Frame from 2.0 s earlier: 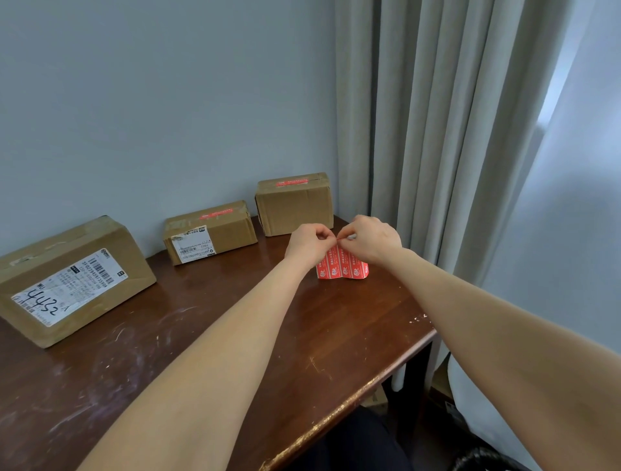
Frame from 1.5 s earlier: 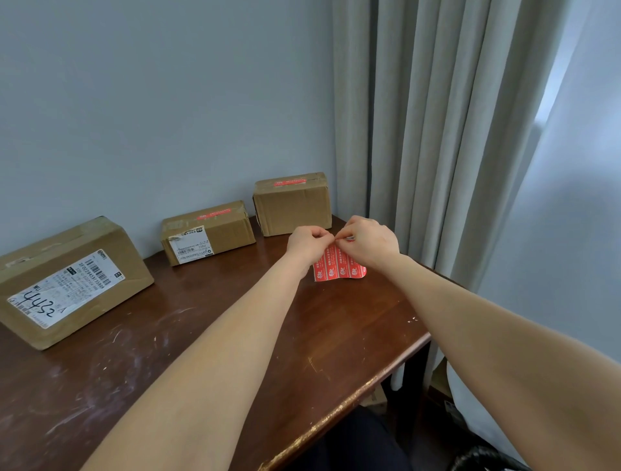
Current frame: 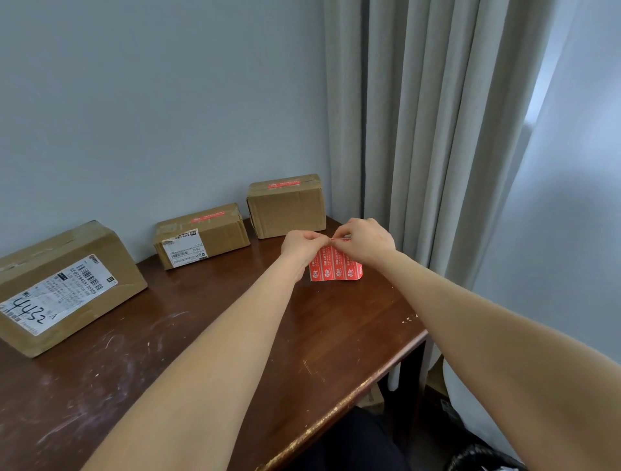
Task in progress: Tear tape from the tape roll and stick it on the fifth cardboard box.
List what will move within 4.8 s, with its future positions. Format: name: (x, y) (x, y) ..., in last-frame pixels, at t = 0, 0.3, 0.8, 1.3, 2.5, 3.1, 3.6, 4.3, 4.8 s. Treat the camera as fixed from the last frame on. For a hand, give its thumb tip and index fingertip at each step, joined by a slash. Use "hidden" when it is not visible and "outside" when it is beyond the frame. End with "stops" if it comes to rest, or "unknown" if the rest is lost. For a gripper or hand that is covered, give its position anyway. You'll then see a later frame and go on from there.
left hand: (328, 237)/(325, 238) (328, 235)/(325, 237) (327, 234)/(321, 239) (329, 239)/(322, 240) (333, 238)/(319, 241) (335, 248)/(321, 246) (331, 244)/(318, 246) (331, 253)/(320, 250) (330, 245)/(317, 244)
right hand: (330, 234)/(331, 235) (331, 235)/(332, 236) (331, 234)/(331, 239) (331, 235)/(332, 238) (332, 239)/(336, 238) (330, 244)/(336, 234) (329, 246)/(332, 236) stops

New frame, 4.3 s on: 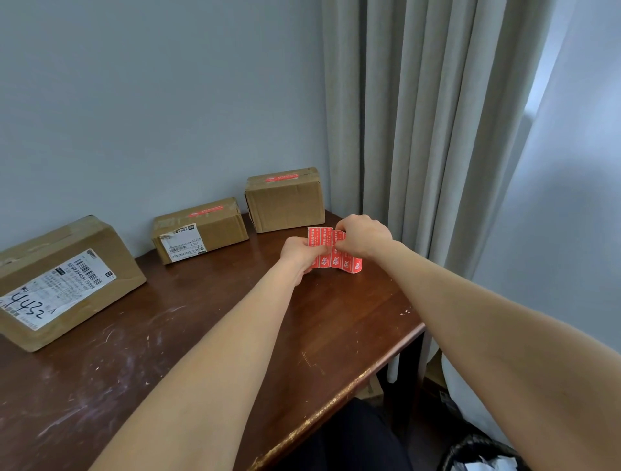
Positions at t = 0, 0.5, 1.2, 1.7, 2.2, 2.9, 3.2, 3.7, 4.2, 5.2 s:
right hand: (331, 240)/(335, 233) (327, 242)/(333, 231) (331, 240)/(337, 239) (331, 243)/(335, 233) (330, 244)/(335, 232) (328, 247)/(335, 230) (329, 252)/(336, 229) (330, 246)/(334, 232) (329, 247)/(335, 232) (332, 254)/(341, 224)

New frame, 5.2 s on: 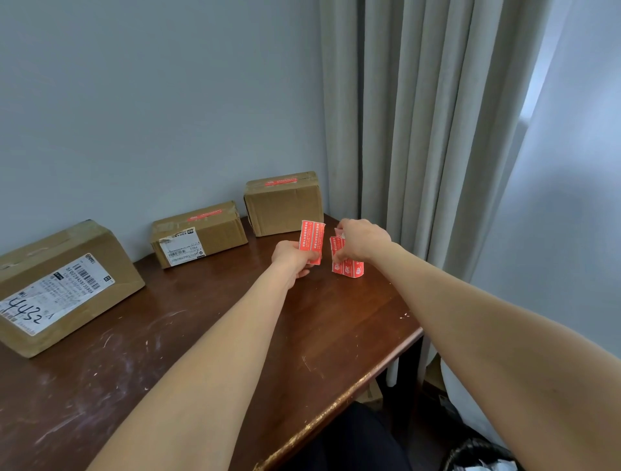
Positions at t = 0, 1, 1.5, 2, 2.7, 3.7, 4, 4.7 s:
red sticker strip with backing paper: (311, 241) (291, 235) (275, 251) (271, 253) (282, 264) (286, 268) (287, 267) (272, 261)
left hand: (319, 253)/(309, 246) (294, 250)/(285, 239) (266, 270)/(268, 258) (250, 261)/(247, 258) (262, 266)/(262, 261) (271, 259)/(272, 254) (272, 257)/(272, 253) (252, 273)/(249, 272)
right hand: (332, 257)/(340, 228) (299, 239)/(317, 204) (277, 247)/(285, 251) (282, 257)/(288, 253) (272, 247)/(277, 248) (271, 250)/(274, 251) (271, 247)/(273, 250) (294, 226)/(290, 234)

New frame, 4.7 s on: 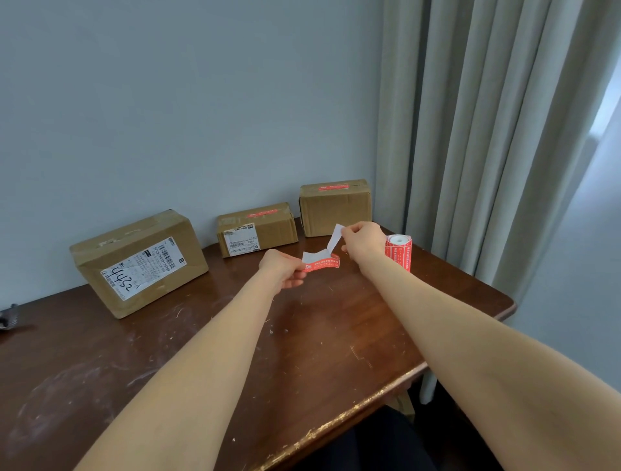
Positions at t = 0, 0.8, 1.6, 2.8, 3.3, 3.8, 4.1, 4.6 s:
red sticker strip with backing paper: (320, 260) (337, 261) (349, 265) stops
single red tape sticker: (335, 238) (333, 228) (303, 233) (213, 224) (188, 193) (232, 197) (296, 196) (329, 195)
large cardboard box marked 4432: (141, 263) (141, 263) (141, 263) (141, 263) (148, 262) (186, 266) (256, 260) (293, 254)
left hand: (305, 268)/(301, 267) (328, 268)/(320, 266) (299, 227)/(302, 236) (170, 225)/(176, 225) (91, 241)/(66, 242) (132, 246)/(122, 248) (209, 240)/(195, 238) (254, 226)/(241, 228)
right hand: (347, 228)/(343, 235) (345, 218)/(342, 220) (309, 231)/(310, 234) (228, 230)/(233, 231) (177, 215)/(195, 207) (222, 216)/(239, 206) (296, 207)/(307, 203) (336, 199)/(344, 197)

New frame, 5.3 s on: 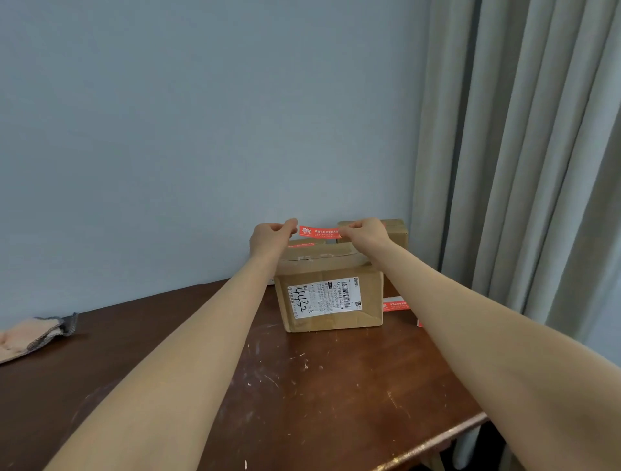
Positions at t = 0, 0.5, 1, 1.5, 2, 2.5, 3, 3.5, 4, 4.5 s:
single red tape sticker: (320, 233) (312, 241) (314, 254) stops
left hand: (292, 220)/(295, 229) (293, 234)/(290, 239) (296, 248)/(285, 251) (296, 251)/(285, 254) (296, 253)/(284, 253) (299, 254)/(285, 253) (298, 254)/(285, 254) (294, 255)/(283, 257) (283, 252)/(287, 251) (284, 252)/(293, 244)
right hand: (340, 232)/(350, 236) (329, 239)/(345, 242) (333, 246)/(344, 250) (340, 249)/(340, 250) (341, 249)/(341, 250) (342, 248)/(342, 249) (343, 249)/(343, 248) (349, 246)/(346, 248) (356, 248)/(356, 240) (347, 251)/(340, 246)

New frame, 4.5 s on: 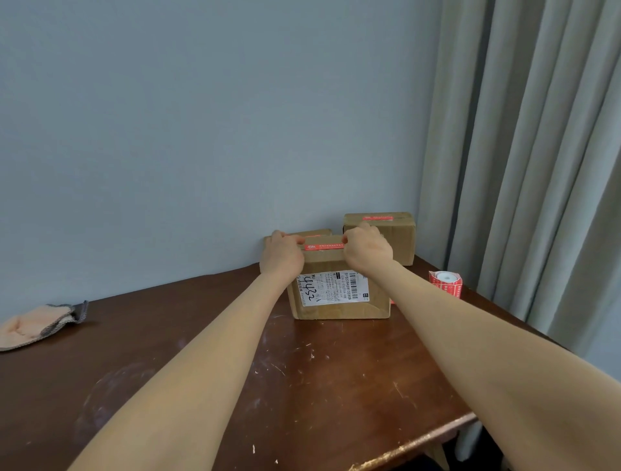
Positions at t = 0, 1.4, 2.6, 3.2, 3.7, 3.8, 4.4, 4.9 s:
left hand: (291, 244)/(300, 235) (303, 247)/(311, 249) (299, 245)/(306, 249) (298, 246)/(307, 252) (295, 245)/(301, 248) (294, 244)/(299, 241) (301, 242)/(305, 243) (302, 247)/(309, 245)
right hand: (354, 243)/(347, 238) (347, 243)/(345, 244) (351, 243)/(350, 243) (355, 248)/(346, 244) (356, 245)/(346, 246) (355, 242)/(342, 241) (350, 244)/(343, 244) (353, 244)/(342, 250)

